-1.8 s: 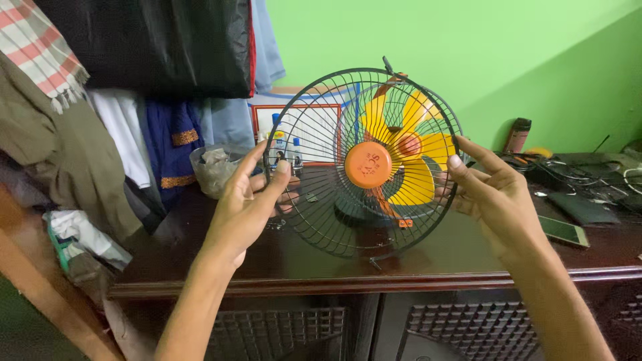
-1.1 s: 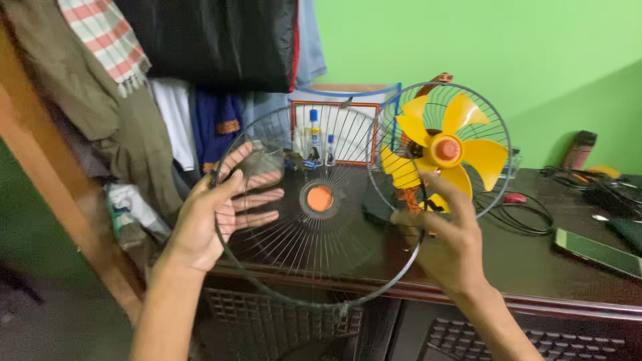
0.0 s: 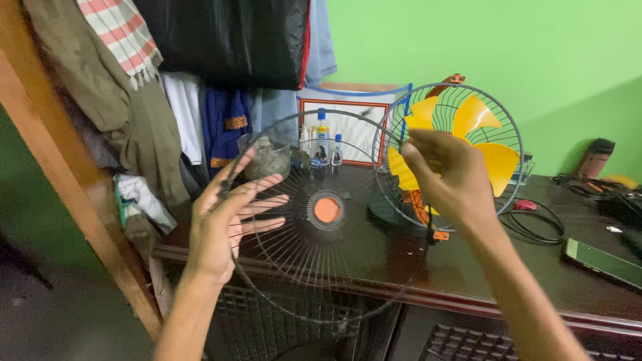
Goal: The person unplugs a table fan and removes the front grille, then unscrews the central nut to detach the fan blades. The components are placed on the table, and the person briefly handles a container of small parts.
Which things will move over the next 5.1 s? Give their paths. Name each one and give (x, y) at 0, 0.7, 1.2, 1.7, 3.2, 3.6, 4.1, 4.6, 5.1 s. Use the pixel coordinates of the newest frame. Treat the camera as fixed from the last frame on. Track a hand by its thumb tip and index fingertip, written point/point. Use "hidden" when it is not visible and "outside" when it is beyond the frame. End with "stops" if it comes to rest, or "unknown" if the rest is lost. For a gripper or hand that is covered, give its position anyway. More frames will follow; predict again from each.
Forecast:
black wire front grille with orange cap: (326, 212) (337, 217) (324, 161) (340, 172) (325, 193) (291, 214) (262, 212) (276, 217) (269, 209)
left hand: (248, 188)/(251, 150) (262, 191)/(270, 155) (257, 236)/(248, 173) (285, 203)/(263, 170) (270, 177)/(277, 177) (235, 220)/(238, 209) (205, 208)/(215, 212) (220, 208)/(225, 221) (214, 200)/(219, 213)
right hand: (408, 150)/(412, 142) (375, 138)/(374, 124) (407, 152)/(405, 158) (395, 106)/(407, 75) (370, 121)/(370, 107) (356, 207)/(376, 169) (313, 217)/(331, 198) (283, 154)/(281, 135) (271, 164)/(279, 156)

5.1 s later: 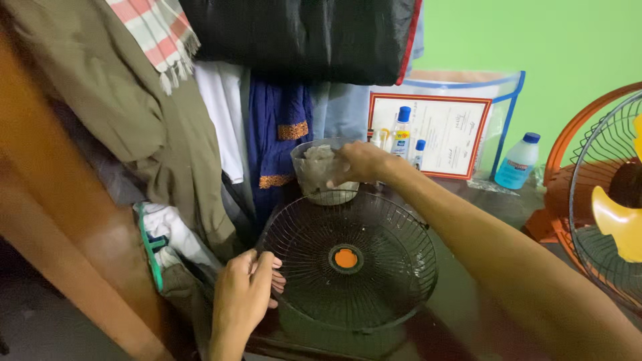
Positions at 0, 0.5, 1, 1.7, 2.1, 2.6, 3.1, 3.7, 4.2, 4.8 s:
orange table fan with rear grille: (604, 196) (604, 196) (604, 196) (604, 196) (626, 189) (619, 186) (610, 175) (584, 181) (578, 180) (576, 177)
yellow fan blades: (622, 213) (622, 213) (622, 213) (622, 213) outside outside outside (606, 175) (603, 183) (598, 183)
clear plastic container: (326, 172) (331, 170) (336, 167) (340, 171) stops
left hand: (270, 251)/(274, 266) (270, 239)/(276, 250) (265, 233)/(266, 244) (591, 335)/(507, 259) (641, 310)/(617, 214) (587, 262)/(592, 208) (572, 278)/(569, 204) (522, 201)/(524, 187) (532, 197)/(531, 186) (501, 184)/(501, 186)
right hand: (331, 187)/(337, 174) (339, 175)/(340, 168) (342, 147)/(339, 138) outside outside outside/(629, 294) outside/(627, 284) (640, 285)/(622, 282) (615, 279)/(595, 268) (611, 265)/(597, 259)

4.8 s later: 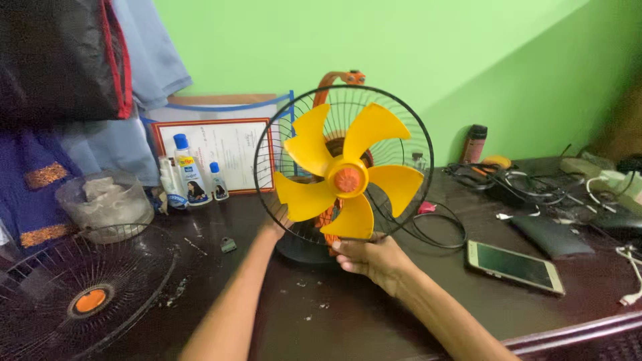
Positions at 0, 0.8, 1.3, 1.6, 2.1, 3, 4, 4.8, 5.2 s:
orange table fan with rear grille: (341, 174) (351, 176) (349, 172) (352, 170) (349, 172) (349, 166) (357, 170) stops
yellow fan blades: (347, 178) (355, 181) (355, 179) (351, 176) (353, 179) (354, 173) (365, 175) (370, 171) (370, 175)
left hand: (296, 188)/(303, 189) (286, 204)/(280, 182) (280, 204)/(277, 188) (283, 192)/(277, 170) (286, 198)/(275, 183) (324, 234)/(308, 203) (283, 198)/(274, 184) (274, 199)/(280, 184) (276, 194)/(283, 192)
right hand: (340, 246)/(337, 242) (401, 233)/(401, 217) (391, 221)/(393, 205) (389, 220)/(385, 212) (381, 211)/(374, 217) (376, 229)/(377, 225) (387, 340)/(429, 343) (370, 198)/(354, 171) (362, 201)/(355, 174)

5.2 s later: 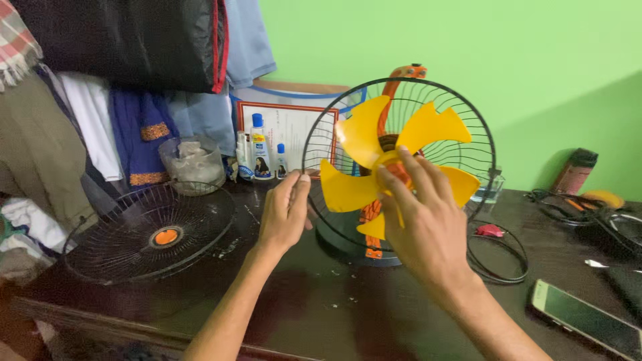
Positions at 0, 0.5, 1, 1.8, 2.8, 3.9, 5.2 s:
orange table fan with rear grille: (395, 170) (383, 167) (378, 163) stops
yellow fan blades: (396, 170) (385, 168) stops
orange central blade nut: (398, 175) (394, 175) (385, 176) stops
left hand: (308, 178)/(318, 179) (360, 206)/(343, 166) (373, 195)/(366, 152) (373, 196)/(358, 152) (372, 197)/(359, 150) (373, 200)/(357, 154) (374, 204)/(357, 155)
right hand: (386, 198)/(382, 167) (377, 182)/(398, 164) (382, 188)/(378, 162) (376, 182)/(382, 158) (374, 181)/(383, 159) (368, 197)/(380, 164) (377, 200)/(404, 160)

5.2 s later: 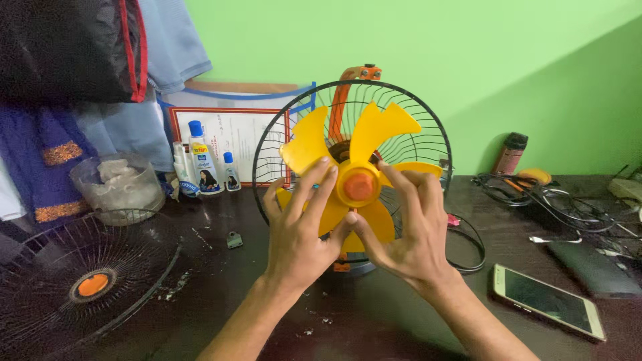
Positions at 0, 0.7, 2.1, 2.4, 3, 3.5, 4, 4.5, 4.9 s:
right hand: (357, 217)/(384, 174) (357, 212)/(374, 176) (358, 205)/(378, 187) (359, 207)/(382, 185) (359, 211)/(381, 178) (359, 203)/(380, 187) (362, 205)/(374, 179) (364, 212)/(376, 176) (360, 206)/(360, 181)

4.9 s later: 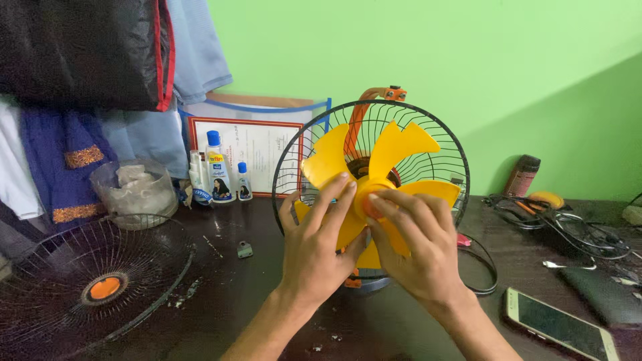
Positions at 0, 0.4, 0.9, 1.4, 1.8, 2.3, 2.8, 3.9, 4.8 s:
right hand: (374, 221)/(376, 197) (371, 220)/(388, 195) (372, 217)/(378, 196) (364, 224)/(396, 191) (372, 224)/(383, 192) (364, 215)/(380, 190) (362, 224)/(387, 185) (367, 222)/(371, 191) (366, 217)/(390, 193)

